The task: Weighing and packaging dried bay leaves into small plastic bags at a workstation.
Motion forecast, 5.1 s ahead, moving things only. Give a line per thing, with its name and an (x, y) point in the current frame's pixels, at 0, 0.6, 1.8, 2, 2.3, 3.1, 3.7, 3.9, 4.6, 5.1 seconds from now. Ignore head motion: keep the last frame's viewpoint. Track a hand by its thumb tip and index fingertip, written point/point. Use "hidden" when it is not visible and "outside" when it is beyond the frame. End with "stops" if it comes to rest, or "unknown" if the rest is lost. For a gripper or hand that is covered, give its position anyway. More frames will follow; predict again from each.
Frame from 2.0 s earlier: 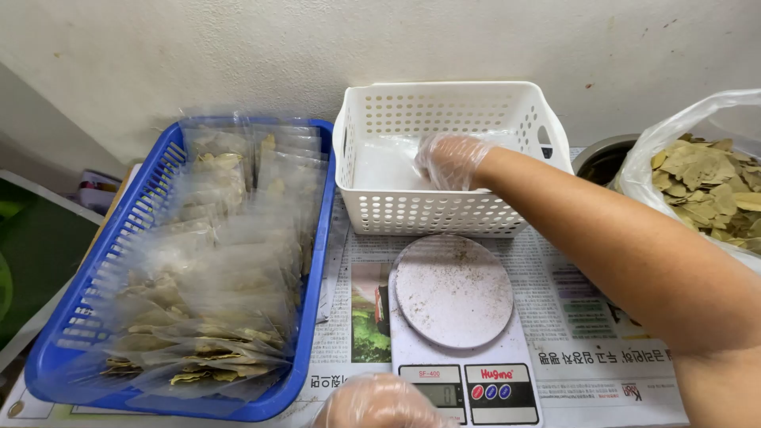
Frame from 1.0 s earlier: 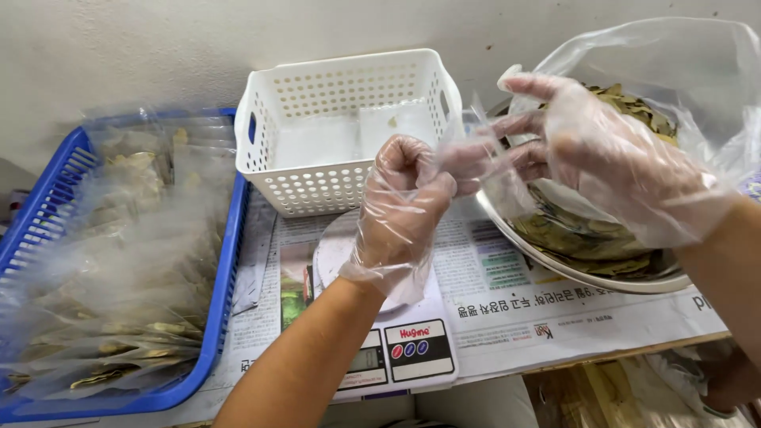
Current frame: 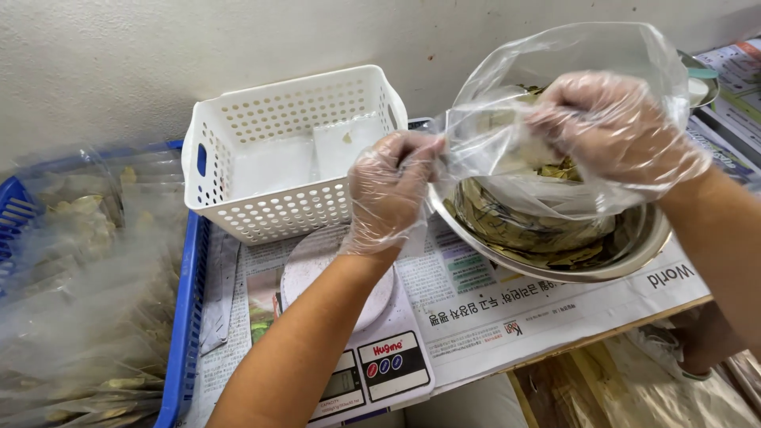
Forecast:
small clear plastic bag: (485, 143) (473, 154) (502, 145) (500, 141) (503, 146) (467, 157) (458, 163) (469, 168) (488, 170) (480, 170)
bunch of dried bay leaves: hidden (529, 126) (575, 54) (546, 94) (515, 131) (471, 174) (459, 184) (472, 186) (488, 187) (478, 188)
bunch of dried bay leaves: hidden hidden hidden hidden hidden hidden hidden (569, 126) (557, 66) (526, 92)
left hand: (438, 145)/(443, 156) (433, 155)/(430, 157) (464, 135)/(461, 142) (467, 133)/(464, 138) (477, 152)/(461, 128) (414, 160)/(436, 136) (407, 166)/(431, 138) (425, 157)/(446, 136) (442, 156)/(457, 140) (433, 155)/(444, 135)
right hand: (529, 113)/(541, 138) (511, 174)/(530, 170) (608, 59)/(599, 71) (590, 86)/(573, 95) (547, 117)/(542, 107) (494, 106)/(494, 101) (539, 162)/(549, 165) (572, 110)/(572, 92) (578, 62)/(586, 52) (535, 90)/(544, 92)

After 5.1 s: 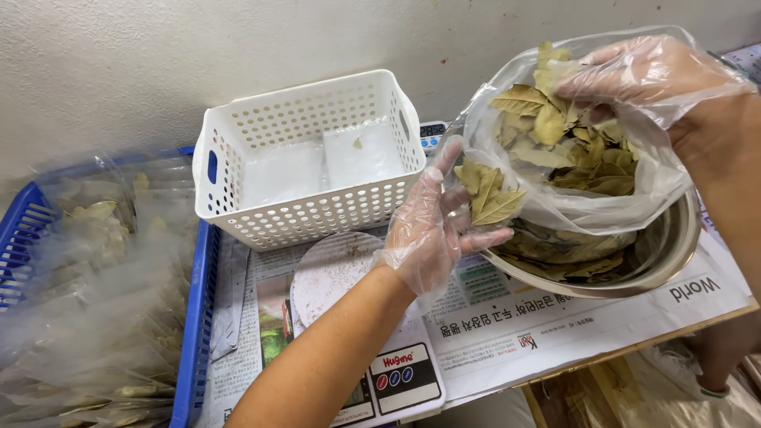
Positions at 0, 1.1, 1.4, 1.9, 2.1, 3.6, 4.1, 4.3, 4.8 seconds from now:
small clear plastic bag: (492, 176) (486, 171) (475, 188) (429, 192) (431, 191) (516, 172) (514, 172) (517, 180) (505, 188)
bunch of dried bay leaves: (490, 194) (479, 191) (467, 206) (422, 205) (424, 204) (503, 186) (502, 187) (508, 198) (496, 196)
bunch of dried bay leaves: (541, 95) (476, 175) hidden hidden hidden hidden hidden hidden hidden
bunch of dried bay leaves: hidden hidden hidden hidden hidden (578, 46) (549, 112) (531, 150) (509, 172)
left hand: (444, 161)/(456, 139) (436, 155)/(466, 153) (451, 196)/(454, 164) (381, 190)/(406, 170) (383, 191)/(409, 173) (458, 172)/(470, 152) (455, 169)/(471, 147) (474, 169)/(482, 147) (463, 161)/(486, 149)
right hand: (551, 92)/(560, 95) (520, 142)/(486, 137) (534, 121)/(511, 131) (499, 139)/(527, 105) (521, 137)/(546, 105) (583, 33)/(587, 43) (559, 112)/(576, 101) (540, 151)/(523, 135) (549, 148)/(546, 152)

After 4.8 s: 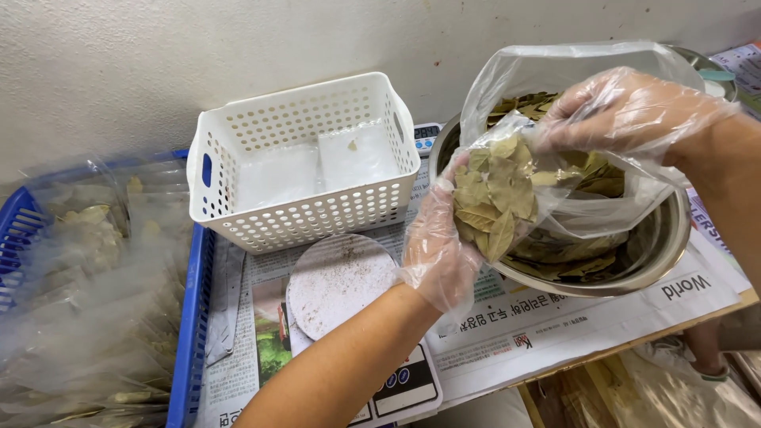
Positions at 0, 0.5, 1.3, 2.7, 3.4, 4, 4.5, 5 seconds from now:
small clear plastic bag: (502, 188) (494, 189) (386, 226) (338, 281) (320, 283) (334, 284) (326, 290) (277, 246)
bunch of dried bay leaves: (493, 196) (485, 197) (383, 229) (337, 281) (319, 284) (332, 284) (326, 294) (273, 241)
left hand: (460, 162)/(483, 150) (443, 170)/(459, 152) (335, 223)/(380, 181) (256, 261)/(218, 226) (248, 256)/(234, 226) (360, 314)/(300, 225) (333, 284)/(286, 223) (247, 229)/(237, 223)
right hand: (544, 148)/(542, 153) (528, 147)/(522, 142) (451, 181)/(456, 185) (359, 236)/(369, 227) (373, 217)/(394, 208) (367, 259)/(374, 247) (355, 256)/(359, 250) (349, 238)/(335, 221)

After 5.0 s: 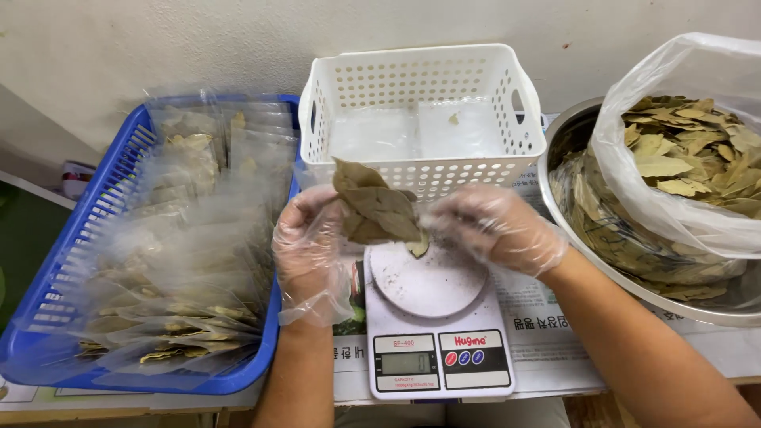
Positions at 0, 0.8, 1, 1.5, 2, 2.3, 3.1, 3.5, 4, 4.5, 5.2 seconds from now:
small clear plastic bag: (378, 214) (377, 212) (395, 223) (415, 235) (412, 231) (425, 235) (411, 268) (411, 268) (421, 267) (392, 269) (305, 226)
bunch of dried bay leaves: (376, 208) (371, 205) (392, 218) (411, 235) (410, 231) (425, 235) (410, 270) (410, 270) (419, 269) (393, 272) (305, 226)
left hand: (349, 192)/(340, 184) (323, 194)/(337, 185) (348, 208)/(361, 193) (370, 218)/(388, 205) (363, 219)/(384, 207) (372, 224)/(393, 224) (329, 203)/(335, 185) (337, 206)/(335, 174) (379, 312)/(403, 234) (389, 302)/(359, 214) (382, 287)/(331, 239)
right hand: (441, 220)/(429, 200) (432, 227)/(432, 234) (497, 222)/(486, 202) (482, 169)/(492, 157) (442, 178)/(455, 189) (455, 201)/(456, 198) (471, 233)/(504, 225) (474, 209)/(497, 217) (463, 246)/(485, 255) (452, 265)/(449, 260) (343, 174)/(359, 189)

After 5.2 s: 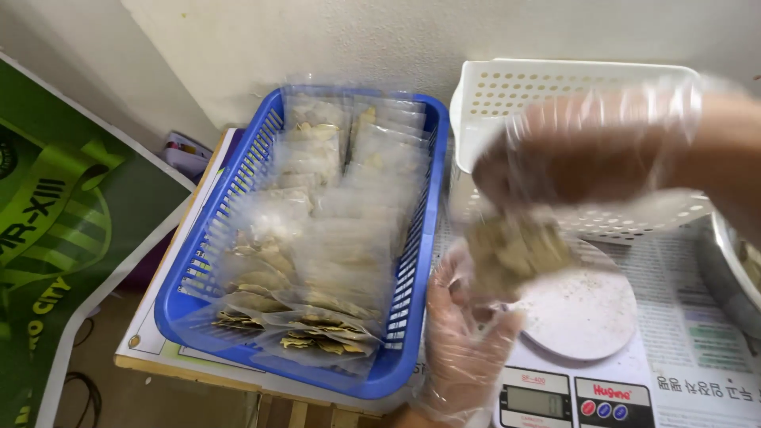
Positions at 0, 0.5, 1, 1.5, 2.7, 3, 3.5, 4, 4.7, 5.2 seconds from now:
small clear plastic bag: (517, 250) (334, 92) (315, 119) (308, 111) (319, 119) stops
small clear plastic bag: hidden hidden hidden hidden hidden hidden (488, 150) (498, 139) (721, 253) outside
bunch of dried bay leaves: (517, 250) (334, 92) (312, 121) (306, 113) (319, 122) stops
left hand: (523, 315)/(459, 253) (507, 320)/(476, 260) (505, 318)/(475, 259) (489, 321)/(473, 255) (534, 238)/(521, 186) (511, 202)/(495, 155) (507, 214)/(487, 170) (504, 213)/(478, 172) (754, 275)/(661, 166) outside
right hand: (508, 191)/(528, 210) (359, 68)/(368, 78) (338, 103)/(338, 107) (341, 112)/(341, 119) (507, 179)/(518, 150) (510, 158)/(523, 132) (503, 151)/(511, 107) (522, 108)/(517, 110) outside outside

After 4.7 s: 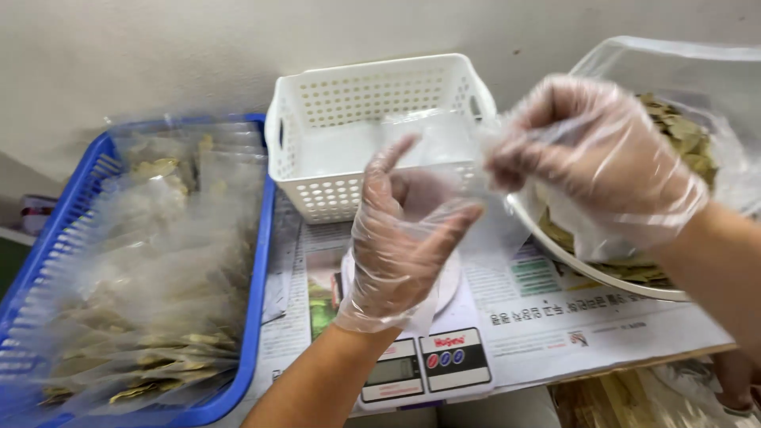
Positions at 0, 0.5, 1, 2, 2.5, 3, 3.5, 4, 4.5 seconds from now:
small clear plastic bag: (476, 202) (574, 245) (548, 202) (546, 203) (585, 203) (599, 187) (602, 189) (609, 185) (610, 186)
bunch of dried bay leaves: hidden hidden hidden (578, 124) (656, 100) (657, 85) (609, 144) (614, 148) (618, 177)
left hand: (481, 215)/(403, 139) (553, 210)/(543, 239) (509, 141)/(511, 164) (504, 165)/(503, 181) (520, 162)/(516, 175) (565, 126)/(561, 153) (576, 144)/(578, 143) (571, 141)/(571, 131) (576, 157)/(577, 131)
right hand: (494, 151)/(508, 147) (627, 200)/(615, 218) (589, 213)/(551, 139) (599, 144)/(564, 141) (655, 114)/(648, 106) (667, 90)/(643, 75) (628, 132)/(614, 127) (642, 99)/(650, 89) (594, 129)/(580, 156)

